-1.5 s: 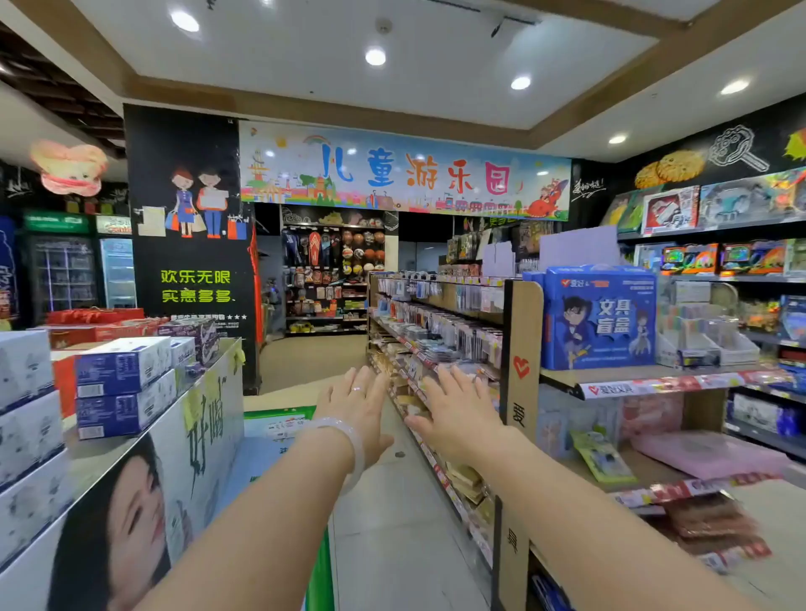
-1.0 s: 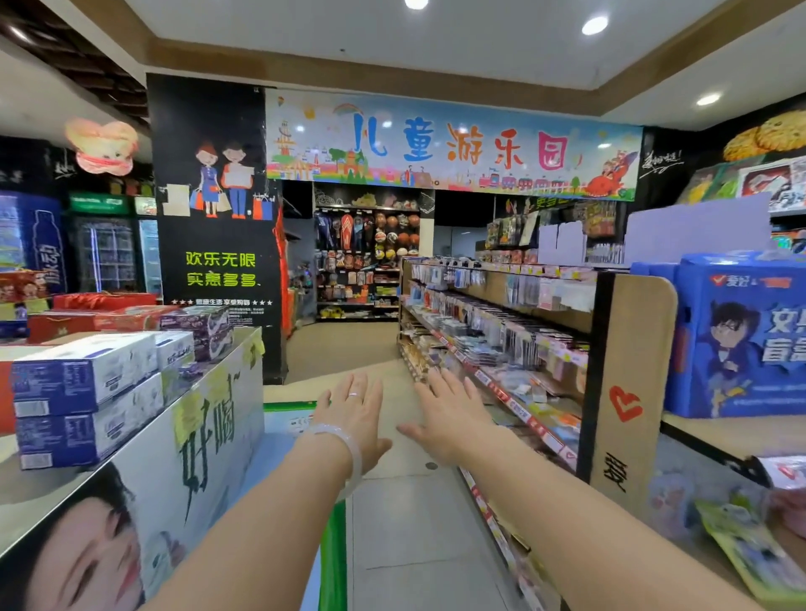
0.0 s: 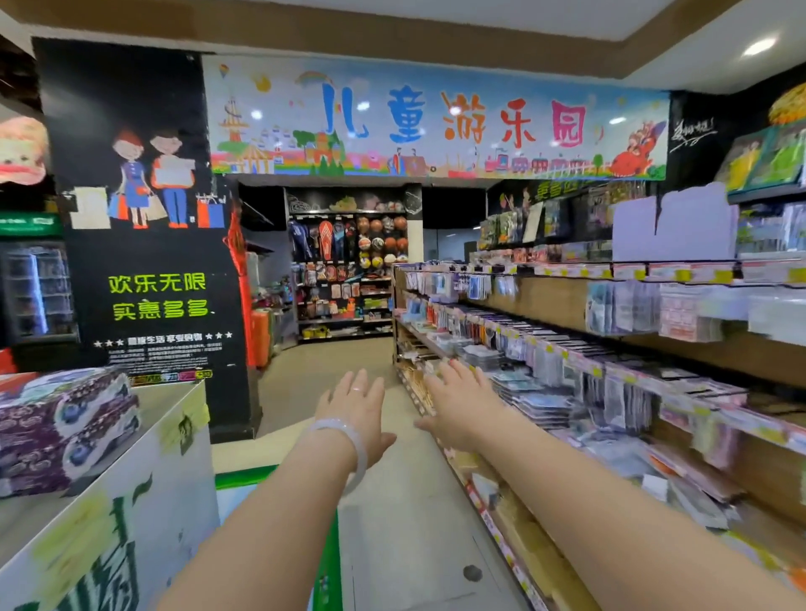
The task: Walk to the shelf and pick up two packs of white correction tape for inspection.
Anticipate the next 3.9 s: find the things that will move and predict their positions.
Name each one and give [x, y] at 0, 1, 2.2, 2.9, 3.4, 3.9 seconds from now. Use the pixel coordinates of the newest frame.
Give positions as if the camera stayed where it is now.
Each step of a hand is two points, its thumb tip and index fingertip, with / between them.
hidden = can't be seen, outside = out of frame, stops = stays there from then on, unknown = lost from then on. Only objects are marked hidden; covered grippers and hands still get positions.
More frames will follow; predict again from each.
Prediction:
left hand: [396, 426]/[382, 369] [374, 343]/[373, 325] [395, 315]/[396, 305] [426, 314]/[429, 308] [442, 325]/[445, 324] [451, 333]/[457, 331]
right hand: [412, 414]/[425, 369] [380, 342]/[388, 327] [396, 318]/[404, 312] [427, 312]/[434, 310] [446, 326]/[455, 325] [456, 333]/[465, 334]

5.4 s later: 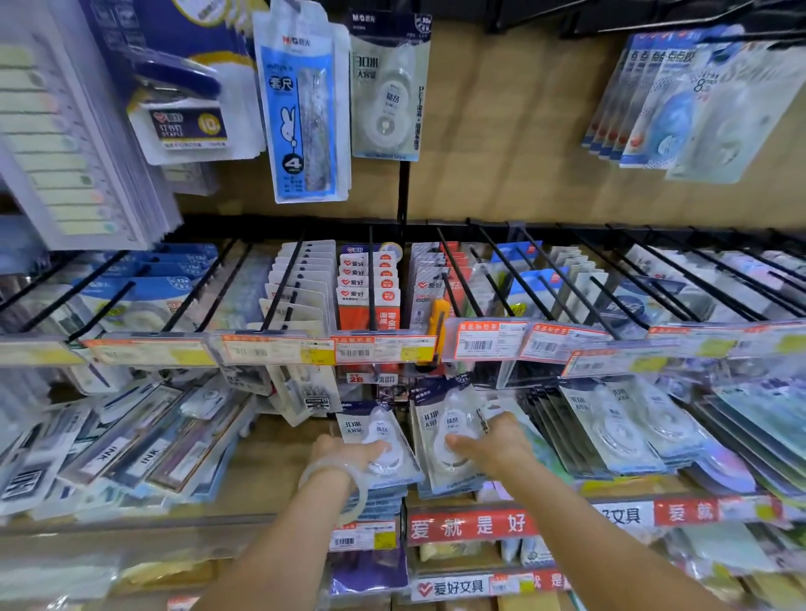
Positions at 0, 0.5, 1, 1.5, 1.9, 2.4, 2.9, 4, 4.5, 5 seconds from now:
white correction tape pack: [451, 432] [454, 454] [438, 550] [496, 525] [587, 276] hidden outside hidden hidden hidden
white correction tape pack: [379, 445] [371, 480] [320, 540] [265, 423] [279, 285] [285, 184] [274, 180] [314, 198] [379, 157] [409, 102]
left hand: [386, 441]/[338, 447] [372, 480]/[344, 496] [350, 567]/[312, 543] [268, 480]/[269, 434] [281, 332]/[278, 299] [291, 225]/[291, 197] [272, 215]/[273, 189] [312, 236]/[310, 205] [376, 214]/[344, 173] [409, 138]/[368, 103]
right hand: [447, 434]/[490, 422] [449, 456]/[489, 435] [427, 517]/[448, 490] [422, 414]/[438, 378] [436, 289]/[456, 262] [407, 127]/[437, 108] [398, 140]/[413, 124] [388, 182]/[383, 216] [397, 204]/[405, 199] [426, 139]/[432, 127]

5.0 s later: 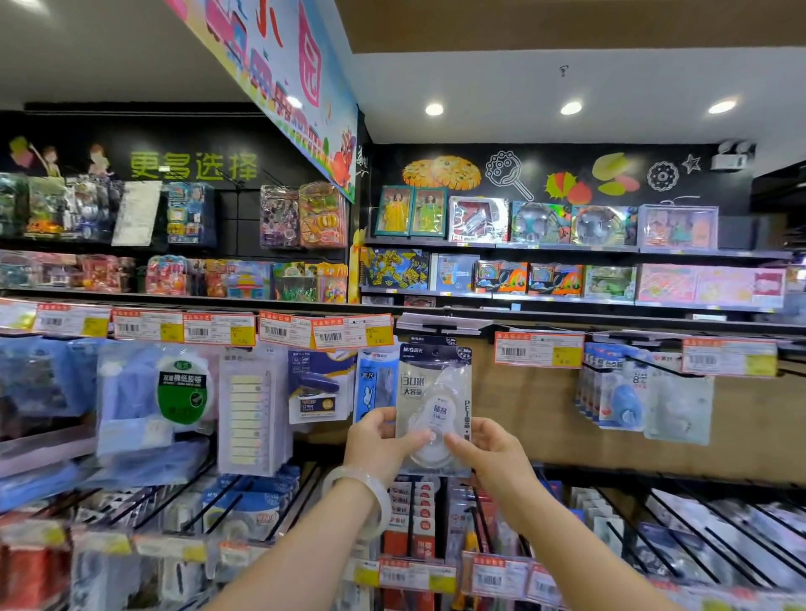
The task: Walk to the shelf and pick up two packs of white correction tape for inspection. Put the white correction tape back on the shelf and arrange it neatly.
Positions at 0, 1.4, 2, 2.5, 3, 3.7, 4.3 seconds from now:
white correction tape pack: [435, 409] [434, 381] [430, 368] stops
left hand: [432, 432]/[413, 412] [423, 392]/[410, 391] [429, 434]/[405, 403] [418, 552]/[404, 511] outside outside outside
right hand: [442, 432]/[446, 423] [436, 393]/[455, 396] [433, 448]/[450, 420] [431, 554]/[420, 504] outside outside outside

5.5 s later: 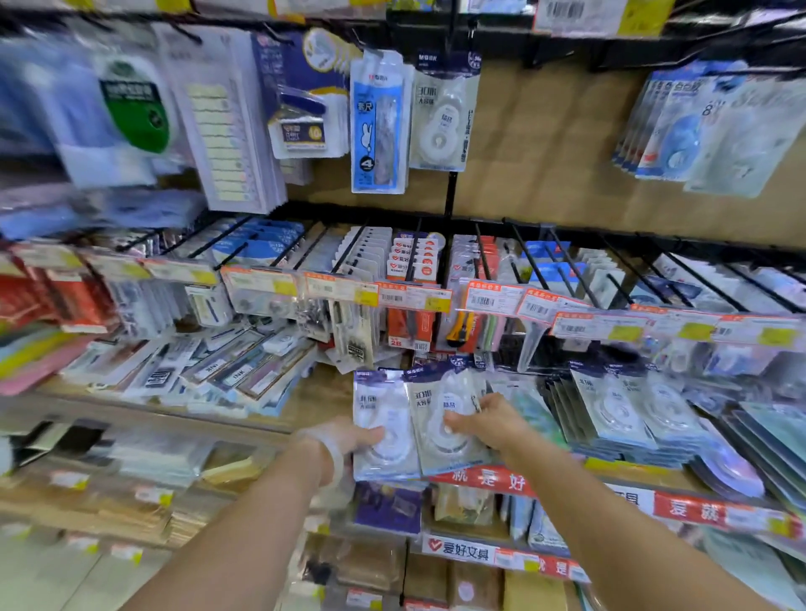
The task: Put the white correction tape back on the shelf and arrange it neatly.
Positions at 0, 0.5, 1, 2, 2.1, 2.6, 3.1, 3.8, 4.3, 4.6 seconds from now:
white correction tape pack: [447, 416] [435, 392] [490, 236] [432, 70] [431, 73] [432, 79] [433, 83] outside stops
white correction tape pack: [384, 425] [350, 376] [376, 255] [348, 157] [353, 161] [369, 174] [383, 171] [420, 161] [433, 123] [438, 127]
left hand: [391, 433]/[378, 444] [351, 407]/[354, 382] [379, 281]/[383, 257] [345, 178]/[346, 160] [349, 182]/[350, 165] [361, 193]/[363, 178] [375, 187]/[377, 171] [417, 181]/[414, 161] [426, 141]/[404, 122] [431, 148]/[410, 128]
right hand: [442, 410]/[473, 403] [428, 390]/[446, 375] [463, 271]/[487, 255] [435, 139]/[456, 128] [437, 140]/[458, 127] [452, 125]/[464, 120] [450, 120]/[463, 119] [426, 174]/[440, 172] [439, 136]/[451, 129] [448, 143]/[455, 134]

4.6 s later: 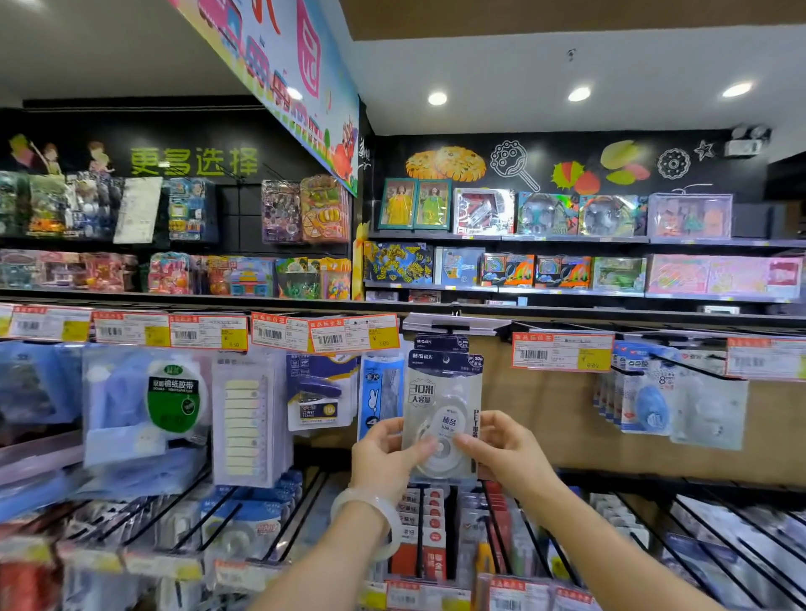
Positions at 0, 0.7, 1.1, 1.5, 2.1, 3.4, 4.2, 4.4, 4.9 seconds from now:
white correction tape pack: [442, 416] [443, 392] [442, 387] [439, 369] stops
left hand: [439, 441]/[419, 420] [434, 409]/[418, 402] [434, 403]/[421, 399] [436, 446]/[412, 416] [426, 592]/[415, 540] outside outside outside outside
right hand: [453, 436]/[457, 424] [448, 401]/[465, 398] [447, 395]/[464, 392] [446, 445]/[465, 420] [455, 580]/[450, 534] outside outside outside outside

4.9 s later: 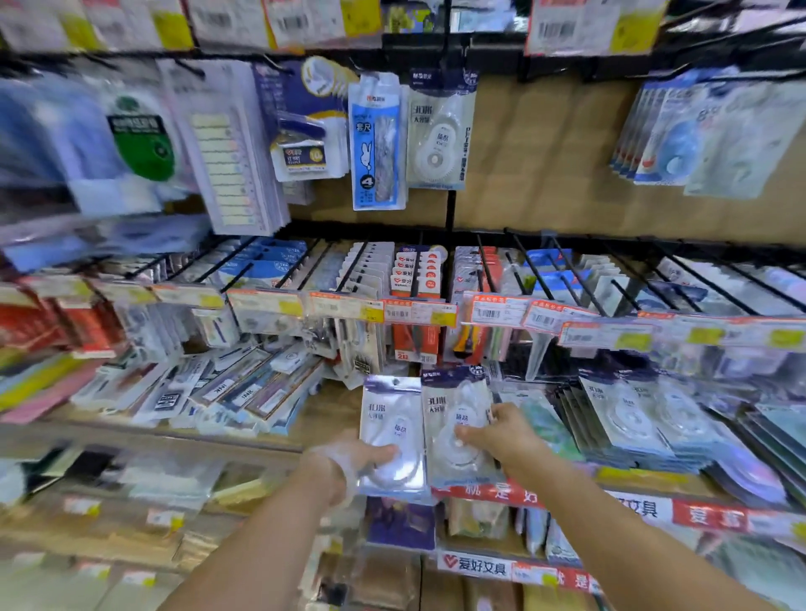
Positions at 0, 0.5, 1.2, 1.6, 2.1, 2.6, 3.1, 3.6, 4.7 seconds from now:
white correction tape pack: [458, 425] [448, 380] [465, 227] [447, 149] [442, 142] [442, 139] [442, 132] [442, 132] [451, 28]
white correction tape pack: [392, 436] [362, 390] [372, 245] [356, 185] [346, 177] [351, 186] [368, 179] [374, 177] [441, 128]
left hand: [403, 446]/[368, 445] [374, 415]/[353, 392] [382, 274]/[376, 256] [364, 215]/[358, 199] [353, 209]/[348, 188] [356, 216]/[354, 197] [372, 209]/[366, 191] [379, 208]/[373, 191] [444, 159]/[417, 140]
right hand: [454, 430]/[478, 422] [437, 393]/[462, 375] [457, 235]/[490, 212] [444, 163]/[479, 134] [440, 155]/[462, 127] [448, 145]/[463, 123] [448, 140]/[453, 128] [447, 141]/[481, 132] [451, 140]/[460, 145]

